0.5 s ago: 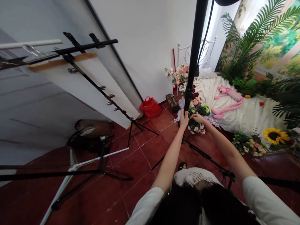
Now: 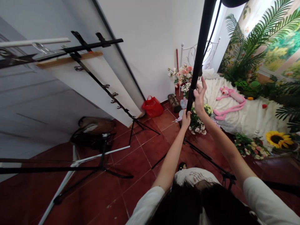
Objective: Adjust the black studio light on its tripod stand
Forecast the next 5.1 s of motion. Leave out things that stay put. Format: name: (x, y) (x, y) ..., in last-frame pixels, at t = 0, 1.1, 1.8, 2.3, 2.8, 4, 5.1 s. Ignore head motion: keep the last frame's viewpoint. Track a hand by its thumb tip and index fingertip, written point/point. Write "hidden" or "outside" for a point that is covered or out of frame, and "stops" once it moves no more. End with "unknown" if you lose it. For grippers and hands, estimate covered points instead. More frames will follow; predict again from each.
black studio light with round reflector on stand: (233, 3) (225, 17) (221, 32) (223, 32) (222, 34) (223, 31) (224, 30)

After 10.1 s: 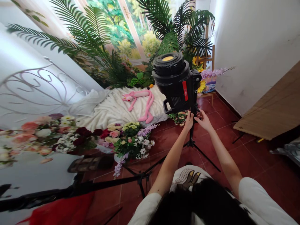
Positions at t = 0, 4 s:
black ZHEYU studio light with red stripe on stand: (177, 84) (167, 48)
left hand: (193, 113)/(193, 111) (193, 99)/(196, 102)
right hand: (194, 117)/(196, 110) (199, 118)/(203, 125)

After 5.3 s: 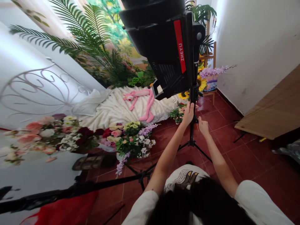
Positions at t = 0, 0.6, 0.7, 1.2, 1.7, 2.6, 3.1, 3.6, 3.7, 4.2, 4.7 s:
black ZHEYU studio light with red stripe on stand: (165, 49) (173, 46) (175, 47) (175, 64) hidden hidden hidden hidden hidden hidden hidden
left hand: (192, 103)/(196, 105) (189, 124)/(192, 124) (187, 126)/(190, 127) (112, 154)/(112, 152) outside/(29, 220) (56, 196)/(64, 185) (65, 192)/(61, 186) stops

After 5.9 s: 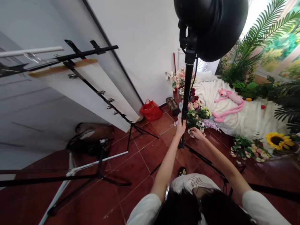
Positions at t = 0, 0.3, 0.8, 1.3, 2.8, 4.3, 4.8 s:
black studio light with round reflector on stand: (210, 27) (208, 32) (206, 26) (209, 17) (218, 3) (219, 4) (219, 6)
left hand: (185, 119)/(184, 114) (185, 120)/(183, 116) (185, 119)/(183, 116) (186, 114)/(184, 112) (186, 109)/(186, 107) (184, 114)/(186, 116) unknown
right hand: (191, 131)/(190, 129) (185, 127)/(187, 120) (181, 122)/(181, 120) unknown

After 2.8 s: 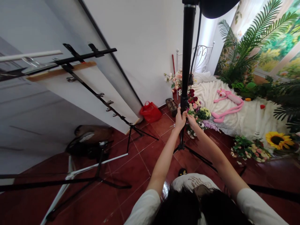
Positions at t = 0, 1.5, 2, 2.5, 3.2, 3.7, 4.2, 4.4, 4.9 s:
black studio light with round reflector on stand: (213, 7) (214, 8) (214, 9) (215, 6) (200, 1) hidden hidden hidden hidden
left hand: (185, 111)/(184, 109) (183, 115)/(185, 118) unknown

